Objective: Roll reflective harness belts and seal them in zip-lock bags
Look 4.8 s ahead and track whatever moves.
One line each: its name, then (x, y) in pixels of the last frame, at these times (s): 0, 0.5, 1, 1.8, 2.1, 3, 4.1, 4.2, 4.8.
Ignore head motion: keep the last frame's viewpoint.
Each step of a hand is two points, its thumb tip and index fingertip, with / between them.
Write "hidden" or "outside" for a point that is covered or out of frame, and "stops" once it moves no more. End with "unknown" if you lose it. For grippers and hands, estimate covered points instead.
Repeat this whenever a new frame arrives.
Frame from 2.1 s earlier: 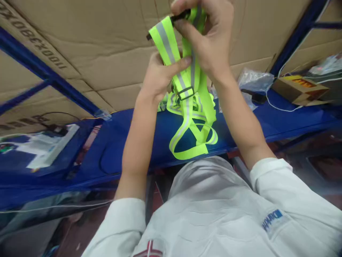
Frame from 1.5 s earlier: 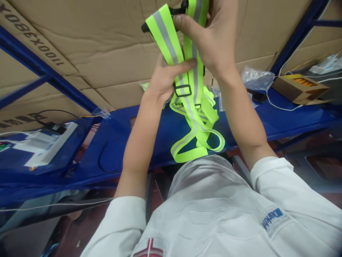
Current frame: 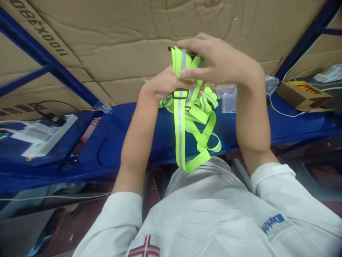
neon reflective harness belt: (190, 100) (195, 90) (209, 81) (202, 95) (201, 85) (192, 81) (202, 80) (204, 76) (203, 71)
left hand: (200, 87)/(202, 82) (202, 76)/(206, 68) (219, 89)/(223, 84) (210, 88)/(216, 77) (211, 80)/(219, 71) (208, 79)/(215, 83) (218, 87)/(222, 76) (218, 88)/(222, 80) (211, 87)/(215, 84)
right hand: (183, 74)/(175, 47) (188, 53)/(180, 31) (212, 8)/(218, 42) (193, 54)/(190, 64) (191, 57)/(194, 49) (192, 27)/(183, 43) (197, 56)/(198, 57) (201, 46)/(226, 56) (201, 26)/(201, 44)

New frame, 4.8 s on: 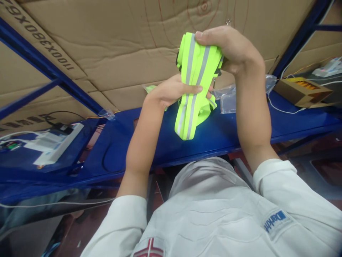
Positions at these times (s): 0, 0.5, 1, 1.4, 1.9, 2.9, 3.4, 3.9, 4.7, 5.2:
neon reflective harness belt: (198, 75) (196, 73) (186, 80) (192, 69) (199, 61) (199, 59) (205, 53) (187, 69) (194, 48) (182, 51)
left hand: (206, 90)/(211, 86) (204, 87)/(211, 82) (198, 79)/(199, 72) (196, 57)/(207, 66) (215, 88)/(216, 77) (209, 93)/(208, 85) (215, 94)/(212, 88) (204, 86)/(201, 77) (203, 88)/(201, 64) (190, 84)/(186, 55)
right hand: (193, 34)/(194, 50) (195, 44)/(189, 54) (179, 63)/(174, 54) (186, 50)/(178, 29) (191, 25)/(185, 17) (200, 5)/(195, 36) unknown

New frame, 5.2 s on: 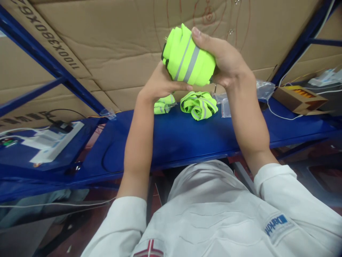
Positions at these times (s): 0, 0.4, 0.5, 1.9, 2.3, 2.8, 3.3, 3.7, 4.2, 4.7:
neon reflective harness belt: (189, 57) (176, 60) (177, 56) (262, 80) (263, 59) (211, 75) (209, 91) (213, 104) (210, 102) (210, 99)
clear zip-lock bag: (226, 106) (226, 106) (226, 106) (238, 107) (220, 65) (181, 70) (189, 102) (189, 100) (185, 90) (186, 83)
right hand: (191, 32)/(190, 51) (177, 53)/(176, 60) (179, 49)/(179, 61) (255, 82)/(263, 75) (258, 69)/(265, 51) (204, 85)/(206, 68) (206, 99)/(206, 91) (213, 108)/(212, 103) (207, 103)/(204, 96) (206, 96)/(206, 91)

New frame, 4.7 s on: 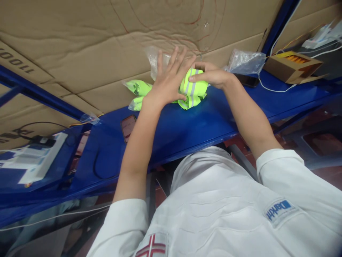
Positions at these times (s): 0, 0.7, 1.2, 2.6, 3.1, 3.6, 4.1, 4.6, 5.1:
neon reflective harness belt: (194, 84) (198, 79) (194, 85) hidden (176, 95) (172, 97) (171, 98) (173, 99) (174, 99)
clear zip-lock bag: (163, 68) (165, 68) (172, 80) (179, 98) (176, 92) (171, 94) (171, 96) (173, 96) (173, 97)
left hand: (187, 97)/(200, 57) (193, 95)/(211, 49) (193, 99)/(202, 61) (200, 92)/(199, 44) (189, 91)/(179, 50) (167, 88)/(167, 71) (158, 85)/(156, 83) (161, 86)/(159, 84) (166, 85)/(163, 84)
right hand: (189, 80)/(189, 75) (194, 70)/(192, 72) (188, 77)/(189, 76) unknown

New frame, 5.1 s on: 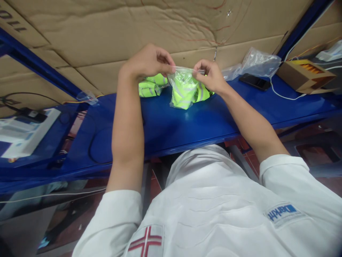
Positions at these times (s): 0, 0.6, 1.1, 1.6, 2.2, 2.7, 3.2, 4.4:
left hand: (179, 72)/(176, 71) (178, 72)/(176, 71) (179, 73)/(178, 72) (175, 70)/(172, 70) (176, 68)/(175, 67) (177, 70)/(176, 71) (178, 70)/(179, 70) (191, 76)/(191, 75)

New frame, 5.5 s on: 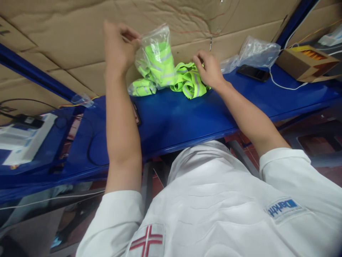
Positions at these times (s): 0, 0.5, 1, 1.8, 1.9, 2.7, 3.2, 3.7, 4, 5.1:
neon reflective harness belt: (159, 66) (164, 81) (162, 79) stops
clear zip-lock bag: (157, 58) (163, 76) (157, 72) stops
neon reflective harness belt: (194, 84) (194, 82) (197, 55) (193, 75) (193, 80) (197, 99) (196, 101) (196, 104) (197, 102) (200, 105)
left hand: (151, 45)/(144, 43) (166, 60)/(166, 54) (193, 80)/(191, 39) (189, 86)/(191, 66) (191, 94)/(193, 73) (194, 105)/(190, 97) (193, 107)/(189, 102) (194, 107)/(190, 101) (193, 106)/(191, 101) (192, 109)/(192, 99)
right hand: (191, 57)/(190, 66) (191, 83)/(188, 70) (201, 33)/(196, 51) unknown

